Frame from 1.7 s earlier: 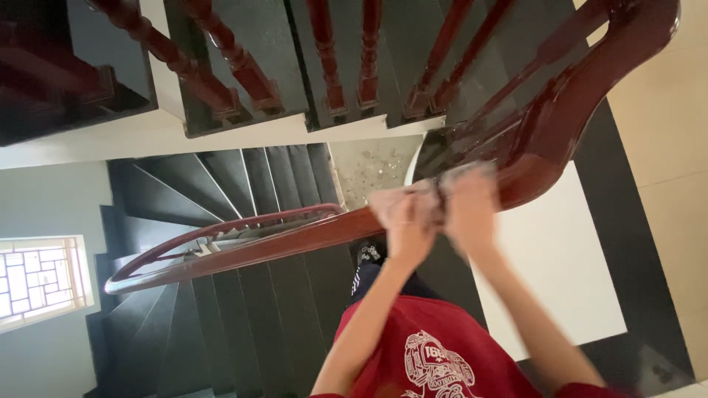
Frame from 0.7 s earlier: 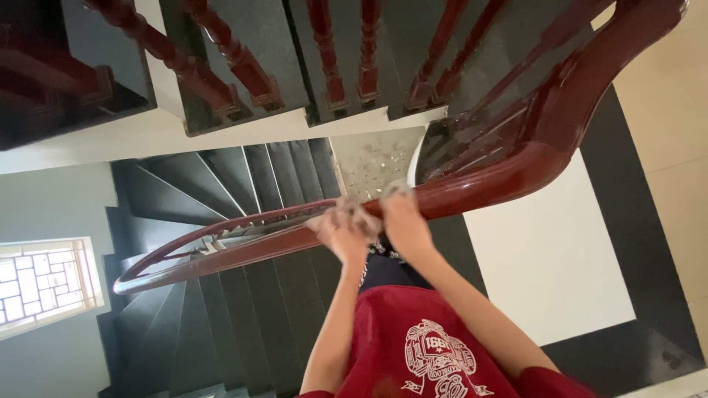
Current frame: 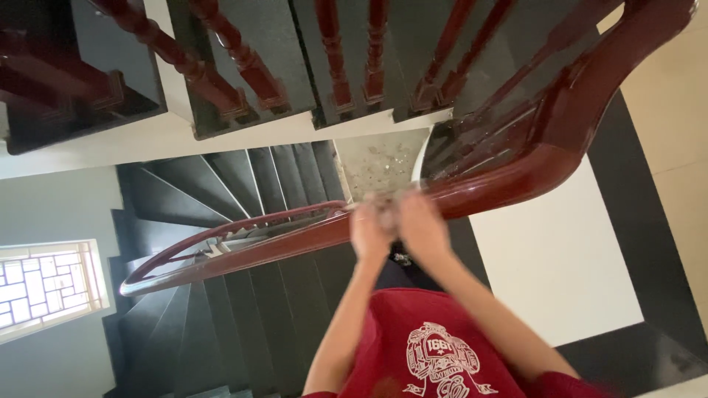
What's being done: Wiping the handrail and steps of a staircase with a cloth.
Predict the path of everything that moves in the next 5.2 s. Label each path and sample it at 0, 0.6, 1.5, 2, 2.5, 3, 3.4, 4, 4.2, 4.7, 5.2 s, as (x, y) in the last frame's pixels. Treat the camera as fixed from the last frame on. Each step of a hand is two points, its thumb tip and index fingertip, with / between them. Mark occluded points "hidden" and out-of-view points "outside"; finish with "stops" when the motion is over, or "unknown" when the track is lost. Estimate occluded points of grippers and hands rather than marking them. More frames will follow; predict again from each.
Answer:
pale pink cloth: (377, 210) (443, 188) (411, 205) (427, 207) (384, 227) (365, 212) (425, 199) (413, 208) (378, 206) (346, 218) (286, 233)
light grey cloth: (410, 196) (492, 166) (466, 177) (491, 169) (446, 193) (425, 219) (460, 215) (486, 198) (427, 194) (401, 186) (392, 190)
left hand: (386, 223)/(380, 203) (448, 190)/(442, 183) (410, 211)/(408, 196) (432, 226)/(418, 194) (383, 226)/(372, 209) (359, 200)/(354, 206) (420, 194)/(426, 183) (403, 200)/(410, 187) (381, 209)/(387, 190) (346, 216)/(347, 212) (295, 234)/(294, 228)
right hand: (407, 219)/(405, 204) (475, 178)/(486, 168) (442, 211)/(457, 188) (487, 196)/(486, 183) (456, 222)/(452, 206) (412, 215)/(436, 203) (425, 218)/(464, 216) (447, 199)/(479, 199) (391, 210)/(405, 194) (371, 204)/(383, 192) (297, 236)/(302, 227)

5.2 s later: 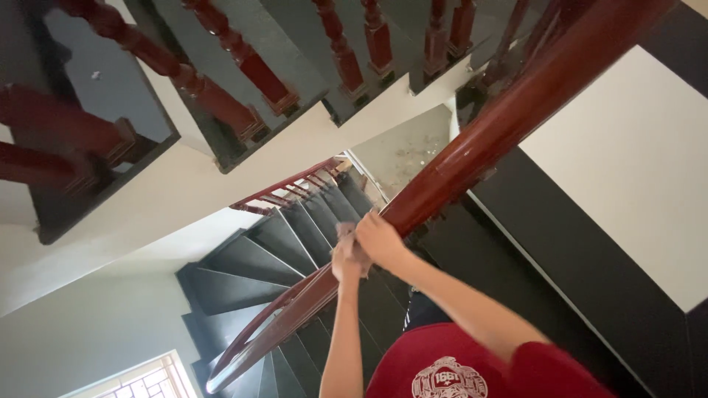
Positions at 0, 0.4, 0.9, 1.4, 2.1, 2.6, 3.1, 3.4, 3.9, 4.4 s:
pale pink cloth: (351, 243) (415, 176) (372, 227) (367, 244) (374, 228) (365, 238) (320, 272) (364, 290) (404, 242) (400, 241)
light grey cloth: (461, 115) (452, 128) (433, 171) (399, 219) (433, 210) (405, 234) (361, 273) (416, 251) (403, 228) (399, 223)
left hand: (362, 240)/(358, 235) (418, 195)/(407, 182) (383, 233)/(376, 225) (376, 243)/(364, 227) (370, 234)/(370, 226) (360, 237)/(360, 223) (317, 275)/(316, 275) (363, 262)/(357, 256) (400, 241)/(401, 234) (392, 241)/(396, 238)
right hand: (366, 236)/(367, 224) (433, 157)/(443, 143) (441, 200)/(436, 178) (410, 241)/(403, 222) (413, 223)/(439, 205) (382, 245)/(409, 227) (367, 281)/(364, 274) (410, 260)/(418, 250) (401, 243)/(399, 233) (396, 245)/(391, 233)

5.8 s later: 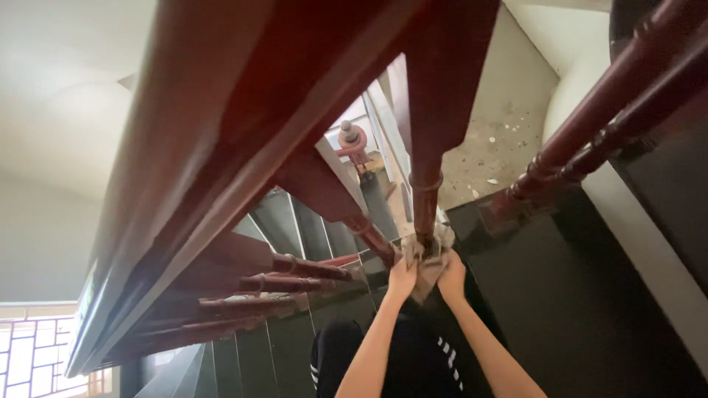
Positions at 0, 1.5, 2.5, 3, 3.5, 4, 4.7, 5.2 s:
pale pink cloth: (421, 270) (347, 232) (360, 231) (466, 245) (520, 260) (518, 274) (556, 252) (570, 305)
light grey cloth: (441, 239) (381, 225) (386, 236) (540, 264) (569, 265) (558, 259) (597, 253) (595, 322)
left hand: (411, 252)/(406, 240) (347, 234)/(360, 236) (360, 239)/(371, 242) (473, 271)/(474, 257) (523, 288)/(529, 264) (539, 294)/(538, 269) (575, 268)/(579, 240) (579, 320)/(594, 294)
right hand: (440, 252)/(437, 250) (366, 248)/(376, 223) (394, 249)/(389, 234) (543, 297)/(547, 271) (563, 287)/(572, 268) (551, 278)/(567, 257) (592, 283)/(598, 266) (597, 350)/(599, 324)

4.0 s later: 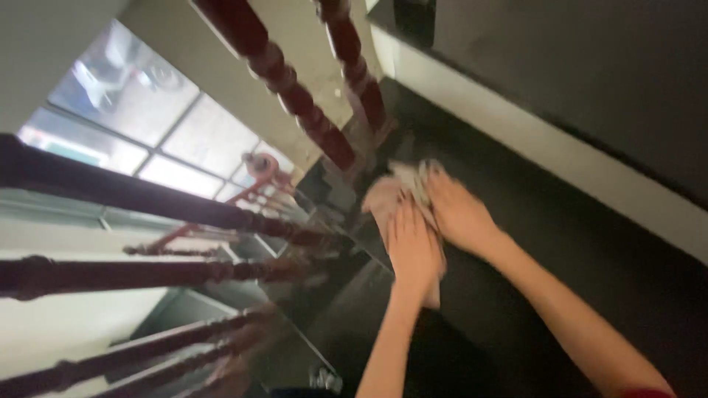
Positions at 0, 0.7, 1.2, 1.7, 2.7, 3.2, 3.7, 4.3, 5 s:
pale pink cloth: (398, 219) (422, 173) (462, 222) (535, 275) (571, 267) (448, 247) (412, 282) (565, 296) (598, 301)
light grey cloth: (420, 180) (457, 151) (496, 224) (575, 320) outside (538, 273) (460, 307) (618, 340) (682, 316)
left hand: (430, 228)/(414, 202) (448, 179)/(433, 147) (480, 232)/(477, 195) (545, 315)/(554, 280) (584, 288)/(583, 256) (475, 262)/(466, 236) (441, 309)/(422, 286) (583, 336)/(590, 302) (626, 345)/(631, 315)
right hand: (426, 205)/(427, 172) (472, 185)/(466, 163) (513, 254)/(501, 224) (589, 345)/(575, 309) (686, 349)/(700, 314) (561, 307)/(556, 278) (478, 340)/(458, 315) (622, 374)/(610, 337) (681, 361)/(692, 331)

